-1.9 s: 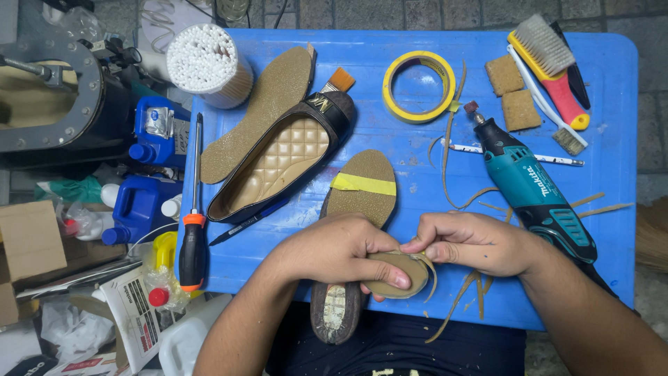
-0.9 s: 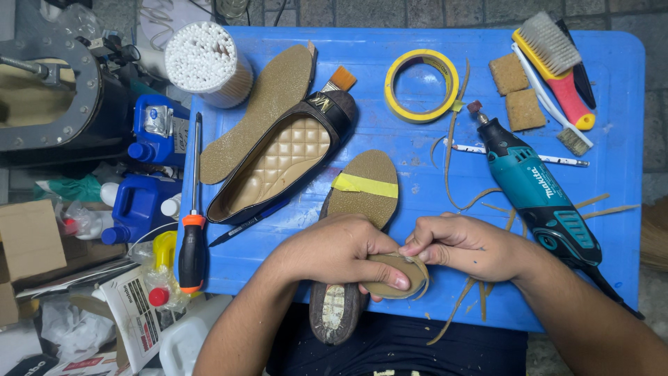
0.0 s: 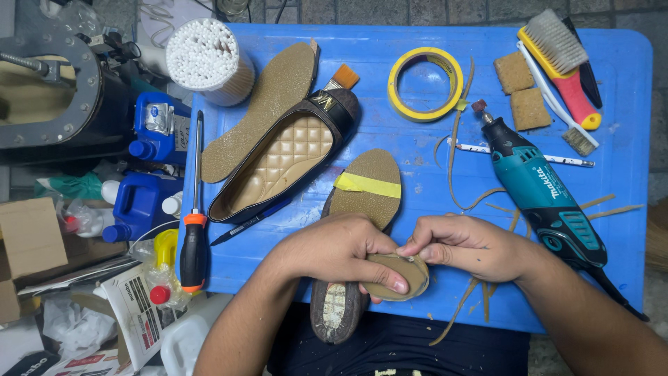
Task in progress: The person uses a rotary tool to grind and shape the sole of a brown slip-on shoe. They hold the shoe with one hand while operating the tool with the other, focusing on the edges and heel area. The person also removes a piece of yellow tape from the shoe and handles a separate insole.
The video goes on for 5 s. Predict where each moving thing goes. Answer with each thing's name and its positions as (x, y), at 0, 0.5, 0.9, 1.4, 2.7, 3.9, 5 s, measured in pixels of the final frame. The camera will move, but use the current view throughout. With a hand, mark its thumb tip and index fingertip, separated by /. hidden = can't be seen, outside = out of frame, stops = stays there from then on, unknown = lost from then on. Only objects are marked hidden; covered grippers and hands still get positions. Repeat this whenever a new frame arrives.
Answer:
brown slip-on shoe with tan sole and yellow tape: (355, 235) (354, 235) (354, 235) (361, 240) (367, 232) (480, 183) (435, 197)
teal and black rotary tool: (540, 191) (540, 191) (540, 191) (540, 191) (547, 174) (555, 205) (555, 205)
small blade with yellow handle: hidden hidden hidden (432, 163) (449, 165) stops
short tan strip of sole trimming: (424, 270) (422, 271) (417, 261) (435, 140) stops
left hand: (405, 290)/(399, 285) (404, 292)/(400, 287) (403, 289)/(396, 284) (391, 263)/(402, 242) outside/(422, 302) (539, 253)/(480, 142) (395, 154)/(405, 103)
right hand: (425, 254)/(410, 258) (423, 255)/(409, 257) (418, 241)/(406, 237) (450, 175)/(443, 160) (506, 173)/(556, 120) (410, 206)/(420, 162) (432, 206)/(447, 136)

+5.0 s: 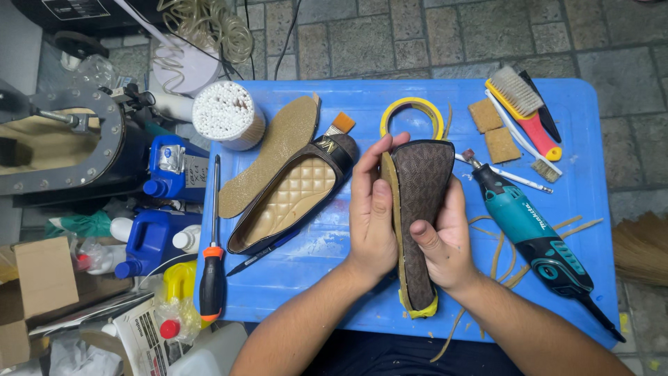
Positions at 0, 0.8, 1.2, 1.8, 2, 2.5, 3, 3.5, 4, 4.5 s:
brown slip-on shoe with tan sole and yellow tape: (420, 219) (411, 220) (411, 221) (389, 207) (354, 186) (368, 187) (383, 202) (394, 206) (403, 202) (366, 214)
left hand: (384, 184)/(389, 142) (379, 170)/(383, 135) (375, 167)/(388, 142) (342, 158)/(344, 132) (287, 162)/(287, 134) (300, 161)/(303, 122) (344, 168)/(329, 139) (361, 165)/(343, 140) (383, 176)/(364, 141) (353, 268)/(323, 211)
right hand: (418, 227)/(426, 168) (430, 217)/(419, 169) (427, 215)/(421, 170) (414, 205)/(410, 197) (381, 263)/(394, 192) (404, 233)/(405, 180) (388, 235)/(395, 175) (404, 225)/(404, 175) (409, 219)/(414, 166) (380, 239)/(345, 172)

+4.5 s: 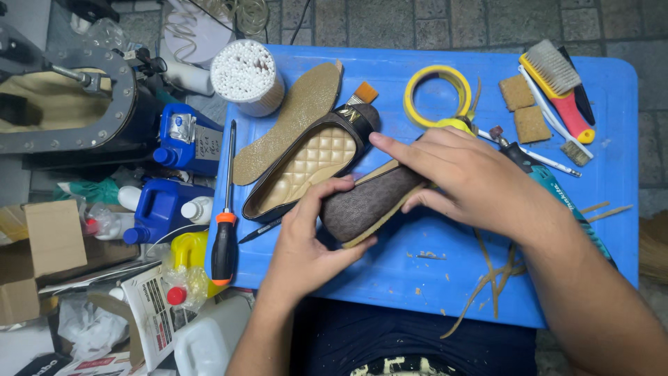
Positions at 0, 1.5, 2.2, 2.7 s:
brown slip-on shoe with tan sole and yellow tape: (388, 188) (409, 167) (427, 153) (447, 155)
teal and black rotary tool: (551, 193) (474, 171) (584, 189) (577, 247)
left hand: (373, 241)/(347, 180) (435, 266)/(421, 230) (382, 224)/(415, 206) (424, 214)/(438, 196)
right hand: (404, 210)/(375, 138) (484, 146)/(447, 146) (568, 199)/(553, 165) (556, 280)/(543, 226)

